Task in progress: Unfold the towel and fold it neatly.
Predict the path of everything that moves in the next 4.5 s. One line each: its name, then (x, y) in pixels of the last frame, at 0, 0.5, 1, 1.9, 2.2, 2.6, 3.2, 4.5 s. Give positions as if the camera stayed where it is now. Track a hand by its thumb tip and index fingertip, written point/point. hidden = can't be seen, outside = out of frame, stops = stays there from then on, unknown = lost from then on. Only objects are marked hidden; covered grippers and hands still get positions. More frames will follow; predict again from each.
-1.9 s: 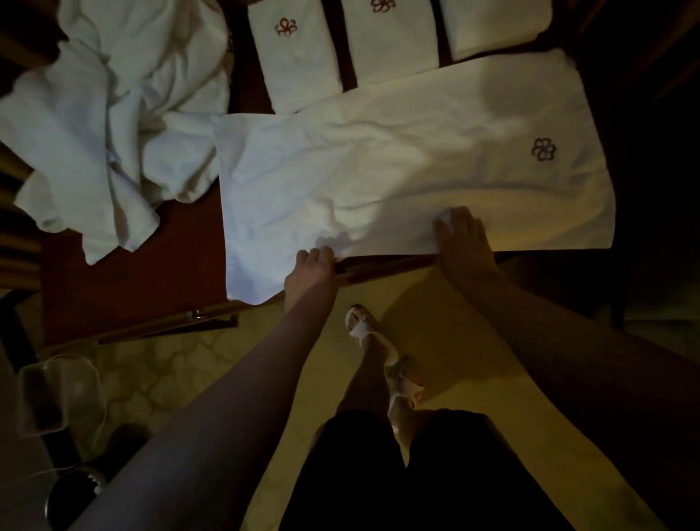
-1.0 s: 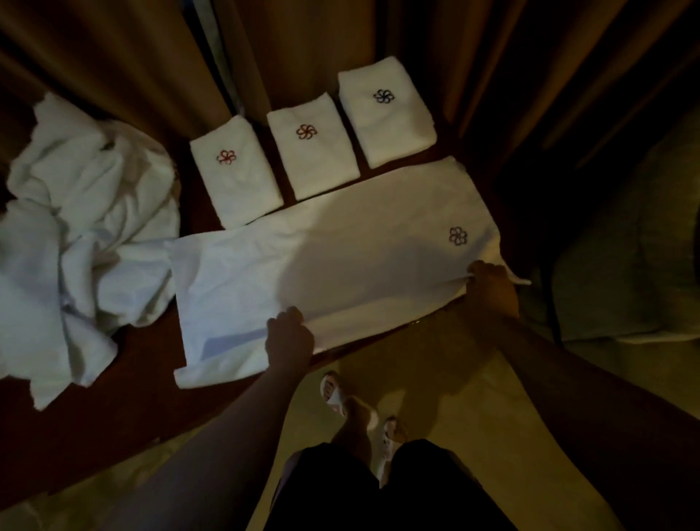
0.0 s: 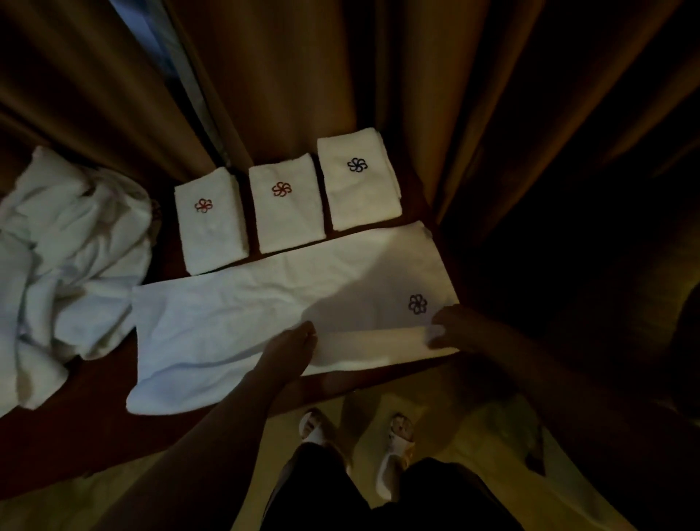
white towel with blue flower: (301, 315) (298, 301) (305, 299) (295, 302) (295, 301) (272, 309) (266, 314) (285, 312)
left hand: (313, 332)/(311, 331) (311, 293)/(310, 297) (315, 287)/(313, 291) (247, 330)/(233, 321) (173, 351)/(170, 340) (139, 356)/(132, 356) (138, 397)/(122, 410) (174, 322)/(170, 296)
right hand: (427, 340)/(433, 322) (424, 287)/(428, 272) (418, 278)/(423, 264) (320, 306)/(318, 296) (255, 320)/(255, 305) (224, 332)/(228, 316) (217, 352)/(233, 337) (237, 306)/(242, 272)

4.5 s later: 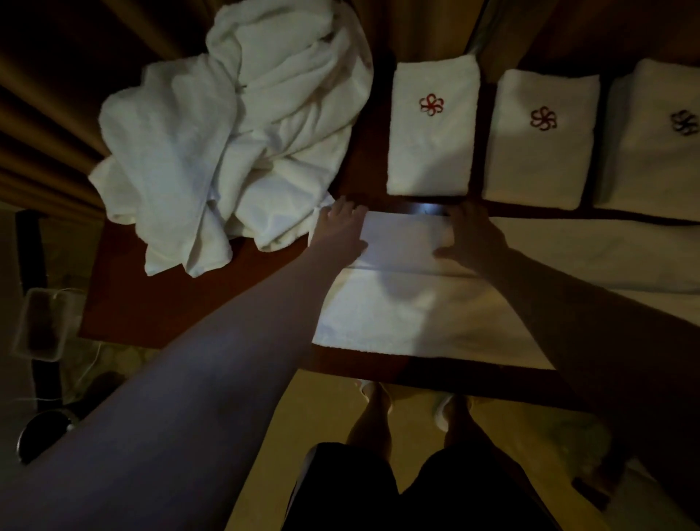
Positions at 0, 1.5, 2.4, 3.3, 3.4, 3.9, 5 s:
white towel with blue flower: (503, 290) (512, 311) (519, 303) (527, 320) (522, 324) (518, 316) (534, 313)
left hand: (360, 244)/(360, 211) (394, 305)/(398, 278) (548, 274)/(546, 257) (581, 343)/(576, 331) (583, 351)/(575, 336) (570, 327)/(575, 291) (501, 324)/(500, 296)
right hand: (434, 253)/(451, 214) (463, 305)/(470, 294) (641, 273)/(639, 259) outside (681, 378)/outside (679, 346)/outside (575, 328)/(572, 297)

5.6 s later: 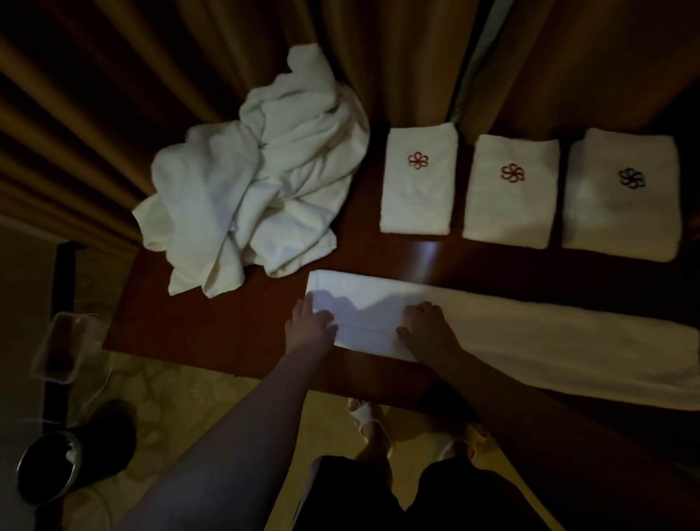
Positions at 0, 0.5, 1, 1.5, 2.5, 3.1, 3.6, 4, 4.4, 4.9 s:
white towel with blue flower: (492, 336) (478, 335) (480, 336) (469, 337) (532, 341) (532, 342) (537, 342) (503, 329) (470, 315) (510, 320)
left hand: (333, 322)/(331, 314) (322, 327)/(312, 305) (327, 302)/(299, 308) (315, 283)/(309, 294) (423, 296)/(415, 295) (432, 296)/(405, 292) (433, 295)/(415, 296) (403, 281)/(391, 283) (381, 262)/(385, 275) (456, 253)/(477, 285)
right hand: (401, 324)/(408, 309) (398, 313)/(409, 299) (387, 324)/(404, 309) (373, 315)/(380, 304) (512, 308)/(513, 306) (510, 325)/(523, 331) (518, 328)/(535, 332) (463, 317)/(471, 309) (417, 265)/(407, 275) (497, 289)/(495, 282)

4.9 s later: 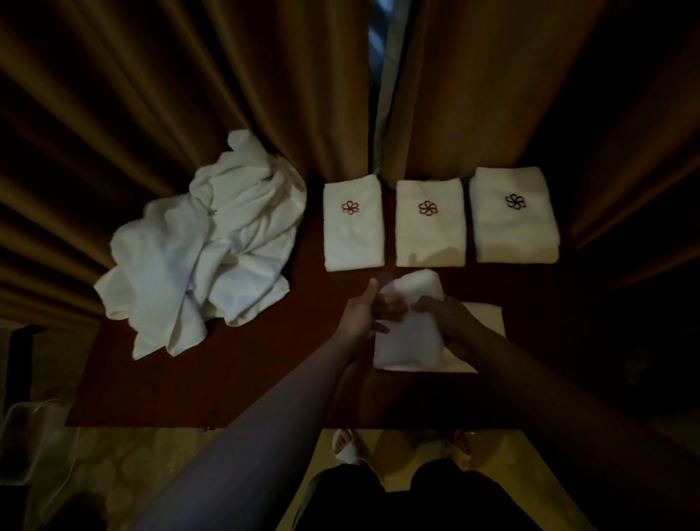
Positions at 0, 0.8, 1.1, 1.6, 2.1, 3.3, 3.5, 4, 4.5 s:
white towel with blue flower: (429, 328) (478, 328) (472, 329) (462, 316) (429, 287) (473, 237) (512, 239) (571, 186) (554, 182)
left hand: (376, 281)/(400, 304) (428, 327)/(404, 326) (429, 327)/(404, 326) (427, 302)/(408, 291) (426, 327)/(437, 291) (449, 215)/(432, 205) (477, 214)/(463, 199) (509, 184)/(503, 176) (498, 198)/(490, 193)
right hand: (414, 305)/(416, 299) (501, 316)/(510, 311) (495, 319)/(513, 315) (487, 312)/(491, 334) (450, 266)/(435, 278) (490, 220)/(499, 210) (513, 221)/(517, 219) (554, 185)/(552, 177) (539, 189)/(543, 193)

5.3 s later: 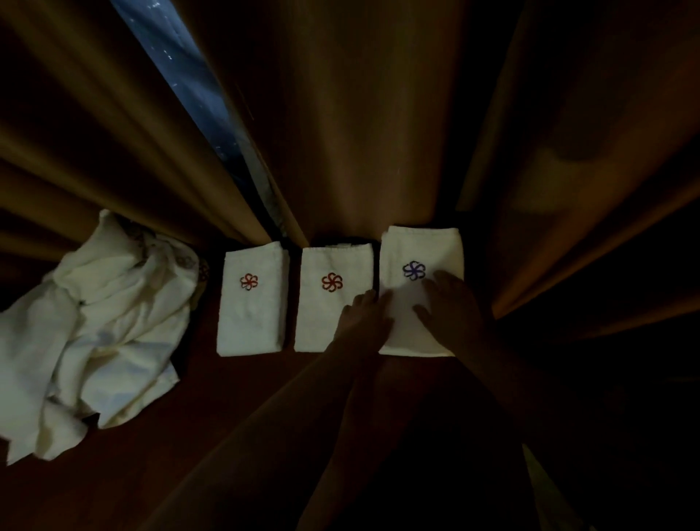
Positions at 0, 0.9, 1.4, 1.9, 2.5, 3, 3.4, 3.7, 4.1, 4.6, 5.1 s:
white towel with dark flower: (35, 361) (35, 361) (35, 361) (47, 352) (92, 334) (85, 343) (54, 342) outside outside outside outside
left hand: (392, 316)/(386, 287) (43, 473)/(37, 441) outside outside (37, 382)/(23, 360) outside outside outside outside outside outside
right hand: (417, 310)/(429, 286) (104, 431)/(120, 402) outside/(10, 440) (27, 396)/(47, 378) (39, 342)/(48, 322) (24, 311)/(24, 303) outside outside outside outside outside

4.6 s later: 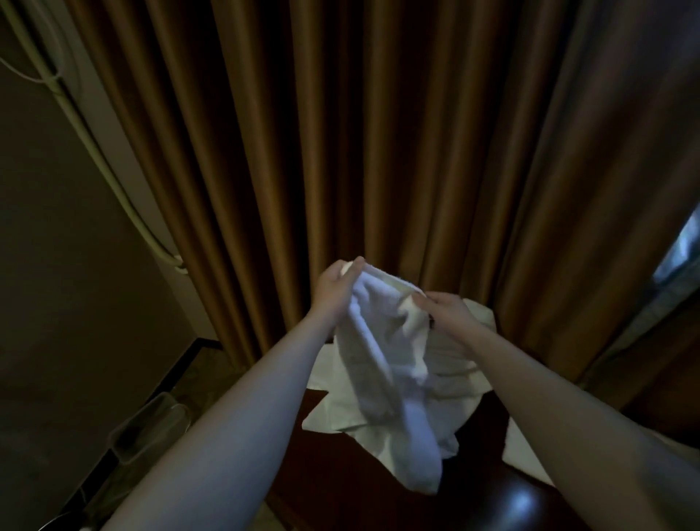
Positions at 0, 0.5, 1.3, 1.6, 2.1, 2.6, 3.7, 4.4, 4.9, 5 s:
white towel with dark flower: (388, 361) (406, 386) outside outside outside outside outside outside outside outside
left hand: (364, 259)/(363, 276) (372, 303)/(369, 318) (501, 464)/(524, 477) (591, 453)/(601, 468) (685, 475)/(682, 483) (619, 448)/(628, 440) outside outside outside outside
right hand: (412, 295)/(410, 310) (456, 301)/(454, 325) outside outside outside outside outside outside outside outside

